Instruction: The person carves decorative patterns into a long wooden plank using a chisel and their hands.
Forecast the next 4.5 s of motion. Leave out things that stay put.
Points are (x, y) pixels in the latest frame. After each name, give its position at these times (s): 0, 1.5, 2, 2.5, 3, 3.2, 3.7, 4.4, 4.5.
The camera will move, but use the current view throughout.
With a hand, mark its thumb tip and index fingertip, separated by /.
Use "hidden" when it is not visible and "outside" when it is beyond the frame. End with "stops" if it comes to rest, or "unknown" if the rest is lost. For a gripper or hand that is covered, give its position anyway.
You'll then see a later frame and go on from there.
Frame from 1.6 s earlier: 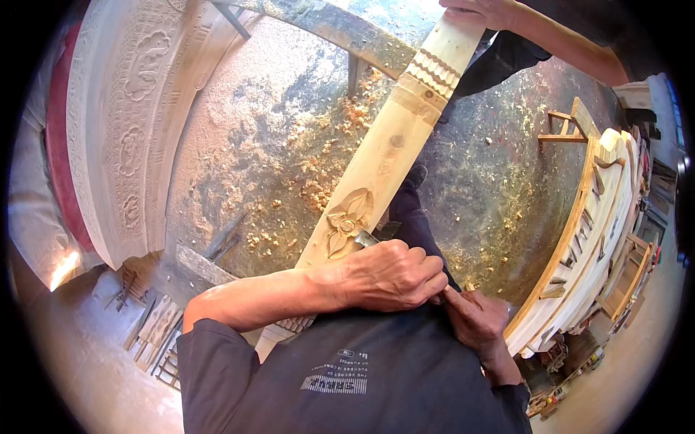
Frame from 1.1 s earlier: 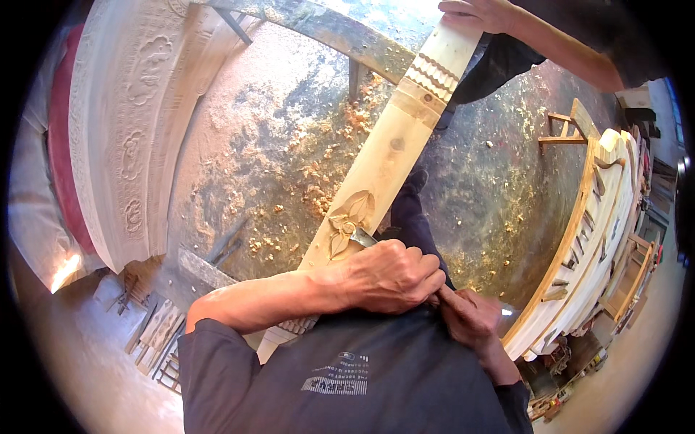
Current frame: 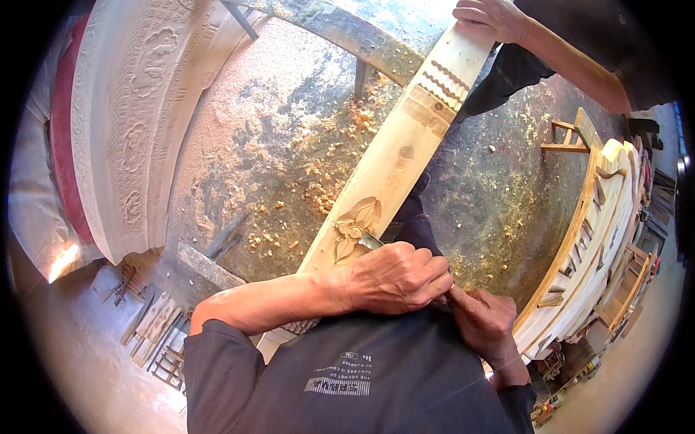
wood-handled chisel: (413, 269) (440, 237) (422, 285) (414, 282) (413, 287) (431, 297) (459, 310) (297, 321) (299, 322)
left hand: (432, 290)/(428, 281) (438, 256)/(467, 221) (429, 305)/(448, 287) (432, 317)/(421, 292) (432, 315)/(418, 296) (432, 298)/(442, 288) (434, 311)/(440, 283) (259, 364)/(278, 328) (269, 360)/(279, 335)
right hand: (455, 303)/(449, 285) (491, 251)/(473, 235) (460, 322)/(456, 305) (448, 321)/(443, 299) (450, 326)/(443, 306) (473, 338)/(477, 315) (445, 326)/(452, 302) (302, 335)/(315, 325) (293, 337)/(302, 328)

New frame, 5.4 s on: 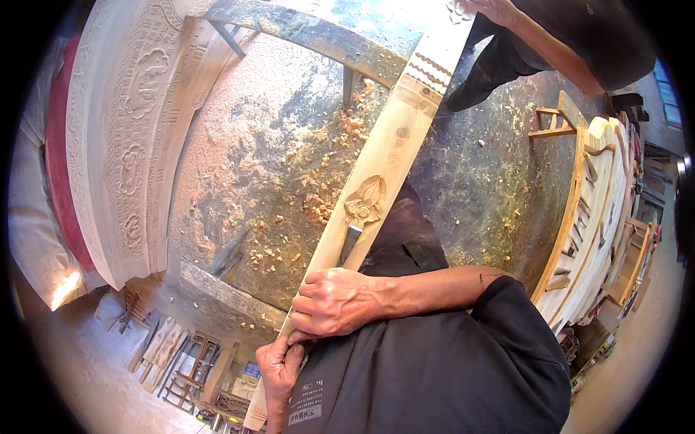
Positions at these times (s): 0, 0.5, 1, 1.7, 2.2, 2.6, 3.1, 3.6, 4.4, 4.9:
wood-handled chisel: (324, 288) (323, 289) (323, 294) (321, 293) (320, 291) (316, 289) (317, 290) (334, 297) (339, 297) (320, 293)
left hand: (299, 343)/(302, 336) (295, 334)/(299, 335) (234, 377)/(269, 310) (216, 387)/(251, 309) (223, 387)/(268, 309) (218, 377)/(259, 305) (212, 386)/(249, 301) (276, 386)/(294, 307) (284, 393)/(299, 310) (233, 376)/(265, 303)
right hand: (300, 339)/(316, 314) (302, 330)/(308, 318) (302, 325)/(295, 316) (299, 323)/(285, 311) (298, 322)/(286, 310) (290, 317)/(294, 308) (295, 320)/(280, 304) (314, 334)/(319, 324) (322, 333)/(328, 322) (297, 323)/(305, 314)

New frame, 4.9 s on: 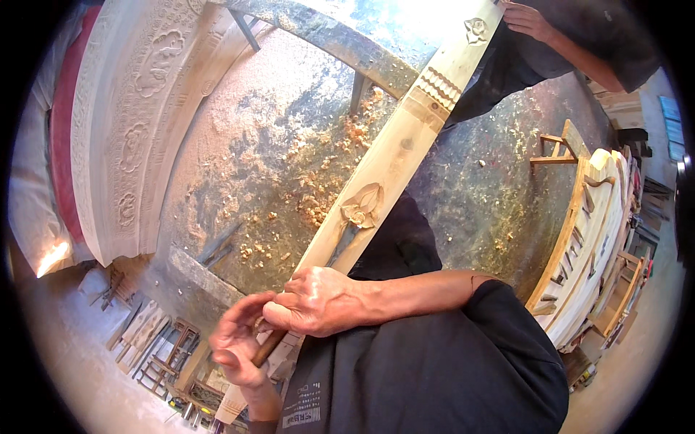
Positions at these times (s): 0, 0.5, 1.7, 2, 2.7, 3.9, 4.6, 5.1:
left hand: (212, 366)/(251, 296) (214, 375)/(254, 300) (213, 357)/(268, 308) (215, 350)/(270, 307) (218, 340)/(271, 306) (212, 342)/(269, 306) (208, 329)/(267, 311) (210, 324)/(266, 311)

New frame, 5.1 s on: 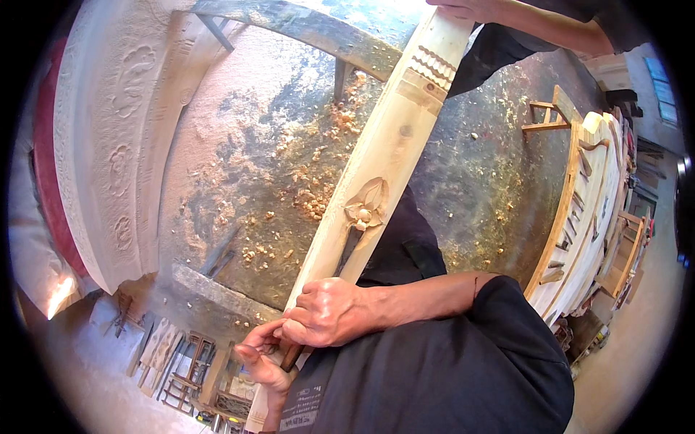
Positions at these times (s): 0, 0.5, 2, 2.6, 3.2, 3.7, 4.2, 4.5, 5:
wood-handled chisel: (325, 295) (322, 292) (338, 314) (313, 300) (302, 301) (303, 300) (303, 298) (309, 290) (306, 302)
left hand: (225, 348)/(279, 323) (228, 343)/(278, 319) (347, 201)/(344, 186) (221, 355)/(263, 304) (222, 375)/(262, 308) (221, 368)/(261, 305) (220, 357)/(262, 299) (226, 344)/(269, 294) (214, 364)/(266, 310)
right hand: (300, 332)/(304, 324) (293, 328)/(306, 318) (304, 369)/(319, 329) (295, 331)/(279, 319) (287, 337)/(287, 328) (289, 342)/(285, 331) (286, 337)/(284, 330) (287, 333)/(290, 323) (290, 348)/(290, 335)

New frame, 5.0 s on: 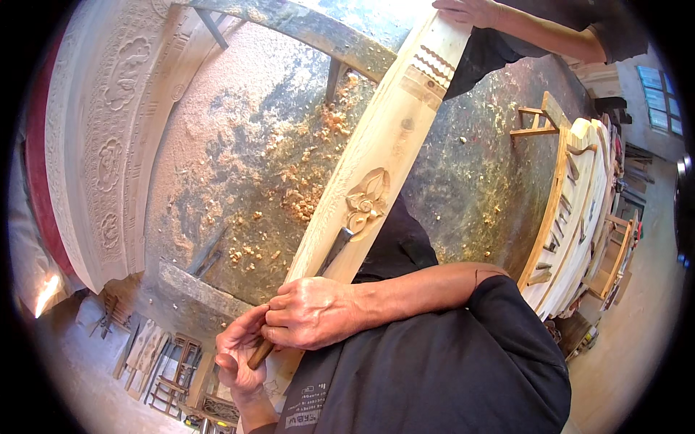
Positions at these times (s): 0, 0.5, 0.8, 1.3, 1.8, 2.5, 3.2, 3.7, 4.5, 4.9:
wood-handled chisel: (303, 296) (304, 298) (303, 297) (301, 294) (302, 286) (302, 295) (298, 286) (302, 277) (302, 293) (302, 295)
left hand: (209, 362)/(261, 306) (221, 368)/(261, 305) (220, 368)/(260, 305) (213, 366)/(258, 300) (218, 346)/(262, 288) (211, 363)/(260, 302) (214, 339)/(257, 283) (225, 326)/(267, 276) (220, 353)/(264, 297) (215, 357)/(263, 300)
right hand: (286, 344)/(287, 331) (290, 342)/(285, 331) (290, 342)/(287, 330) (285, 341)/(285, 328) (283, 328)/(281, 318) (286, 345)/(289, 330) (278, 326)/(279, 316) (281, 319)/(283, 309) (286, 339)/(289, 326) (286, 342)/(288, 330)

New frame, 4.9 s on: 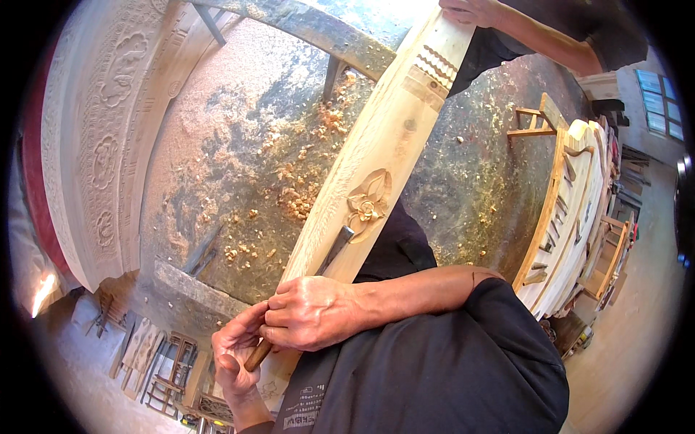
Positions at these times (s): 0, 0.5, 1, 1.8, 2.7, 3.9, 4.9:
wood-handled chisel: (301, 296) (299, 293) (297, 286) (302, 280) (339, 313) (337, 307) (341, 303)
left hand: (215, 361)/(262, 301) (214, 354)/(261, 296) (215, 334)/(262, 286) (226, 328)/(265, 283) (307, 397)/(294, 331) (309, 394)/(305, 332) (295, 391)/(308, 341)
right hand: (285, 344)/(287, 332) (281, 336)/(276, 327) (276, 327)/(280, 317) (284, 322)/(280, 312) (339, 349)/(332, 341) (338, 344)/(332, 336) (344, 342)/(336, 337)

